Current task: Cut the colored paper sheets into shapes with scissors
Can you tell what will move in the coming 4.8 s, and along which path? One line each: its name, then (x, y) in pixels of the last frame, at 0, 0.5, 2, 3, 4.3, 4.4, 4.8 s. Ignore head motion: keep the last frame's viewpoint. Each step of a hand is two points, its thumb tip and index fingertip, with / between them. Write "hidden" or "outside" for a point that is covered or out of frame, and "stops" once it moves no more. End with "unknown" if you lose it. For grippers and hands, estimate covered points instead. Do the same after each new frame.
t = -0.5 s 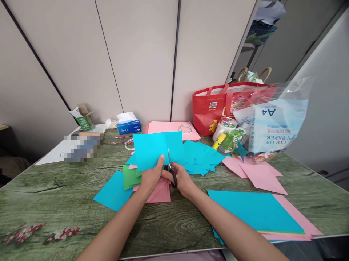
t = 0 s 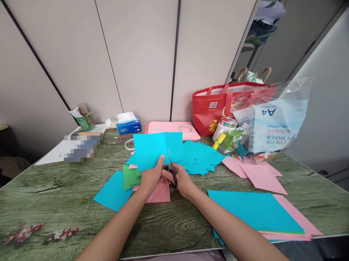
black-handled scissors: (171, 169) (171, 169) (182, 158) (190, 156) (163, 175) stops
blue paper sheet: (158, 149) (158, 149) hidden (166, 148) hidden hidden hidden
blue paper sheet: hidden hidden hidden (138, 157) (142, 144) stops
right hand: (160, 173)/(162, 170) (161, 173)/(163, 171) (169, 161)/(172, 155) (185, 148)/(189, 148) (154, 185)/(156, 173) (154, 184)/(157, 173) (155, 186)/(157, 176)

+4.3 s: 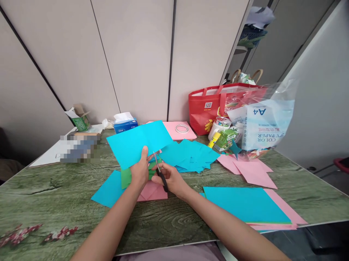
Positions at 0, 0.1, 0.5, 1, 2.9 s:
blue paper sheet: (140, 144) (140, 143) (137, 143) (147, 146) (149, 146)
left hand: (147, 146)/(143, 145) (146, 146)/(143, 144) (144, 145)/(141, 142) (151, 153)/(152, 157) (152, 152)/(155, 157)

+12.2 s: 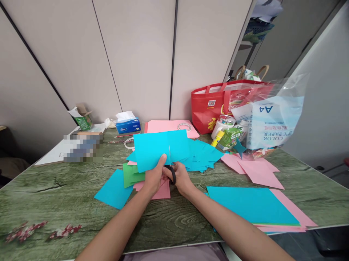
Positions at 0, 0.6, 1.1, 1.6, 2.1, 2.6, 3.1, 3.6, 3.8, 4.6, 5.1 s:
black-handled scissors: (171, 168) (171, 168) (171, 168) (173, 166) (176, 161) (189, 156) (189, 156) (182, 159) stops
blue paper sheet: (161, 149) (162, 149) (163, 149) (153, 150) (156, 147) (181, 138) (193, 143) stops
blue paper sheet: (133, 157) (133, 157) (133, 157) (133, 157) (133, 157) (133, 157) (145, 154) (147, 155) (148, 155) (166, 149) (163, 147)
left hand: (169, 155)/(163, 160) (168, 155)/(163, 159) (168, 155)/(163, 162) (169, 155)/(167, 164) (166, 155)/(161, 150) (162, 159)/(155, 146) (155, 163)/(152, 151) (152, 162)/(151, 152) (153, 163)/(151, 152) (151, 153)/(152, 142) (153, 148)/(146, 141)
right hand: (159, 168)/(162, 167) (159, 168)/(161, 168) (159, 168)/(167, 177) (162, 165)/(167, 169) (167, 160)/(168, 157) (182, 151)/(188, 151) (183, 151)/(187, 151) (174, 155)/(178, 154) (173, 155)/(177, 154) (174, 154)/(174, 157) (172, 159)/(177, 152)

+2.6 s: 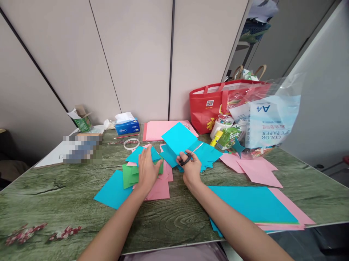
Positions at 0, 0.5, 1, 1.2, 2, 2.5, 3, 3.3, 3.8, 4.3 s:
black-handled scissors: (188, 157) (188, 157) (181, 159) (181, 159) (179, 160) (180, 158) (175, 161) (180, 158) (184, 157) (187, 157)
blue paper sheet: (179, 138) (191, 144) stops
blue paper sheet: (141, 154) (144, 155) (146, 156) (147, 156) (164, 150) (162, 148) (150, 147) (156, 145) (157, 145) (161, 144)
left hand: (161, 160)/(154, 147) (155, 164)/(151, 152) (151, 163)/(151, 153) (152, 164)/(150, 153) (150, 153)/(151, 143) (152, 149)/(145, 142) (151, 145)/(158, 147) (156, 148)/(153, 145) (160, 149)/(156, 151) (161, 151)/(156, 155)
right hand: (181, 152)/(187, 152) (182, 151)/(187, 151) (173, 155)/(177, 154) (172, 156)/(176, 155) (173, 155)/(174, 157) (171, 159)/(176, 152) (180, 166)/(171, 155) (183, 162)/(179, 150) (176, 153)/(182, 152) (178, 153)/(185, 153)

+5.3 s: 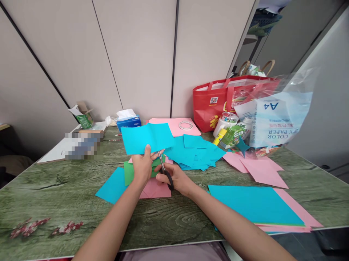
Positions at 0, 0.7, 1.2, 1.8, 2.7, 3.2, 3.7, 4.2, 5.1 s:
blue paper sheet: (148, 138) (154, 141) (154, 141) (154, 141) (153, 141) (153, 141) (153, 141) (155, 142) (155, 143)
left hand: (154, 145)/(148, 148) (159, 147)/(157, 149) (159, 147)/(157, 152) (157, 147)/(159, 153) (158, 148)/(158, 149) (158, 148)/(158, 150) (158, 148)/(159, 151) (159, 148)/(159, 155) (160, 147)/(160, 155)
right hand: (156, 178)/(156, 173) (158, 173)/(156, 167) (157, 174)/(155, 168) (157, 174)/(155, 168) (158, 172)/(160, 171) (158, 172)/(160, 171) (160, 171)/(159, 170) stops

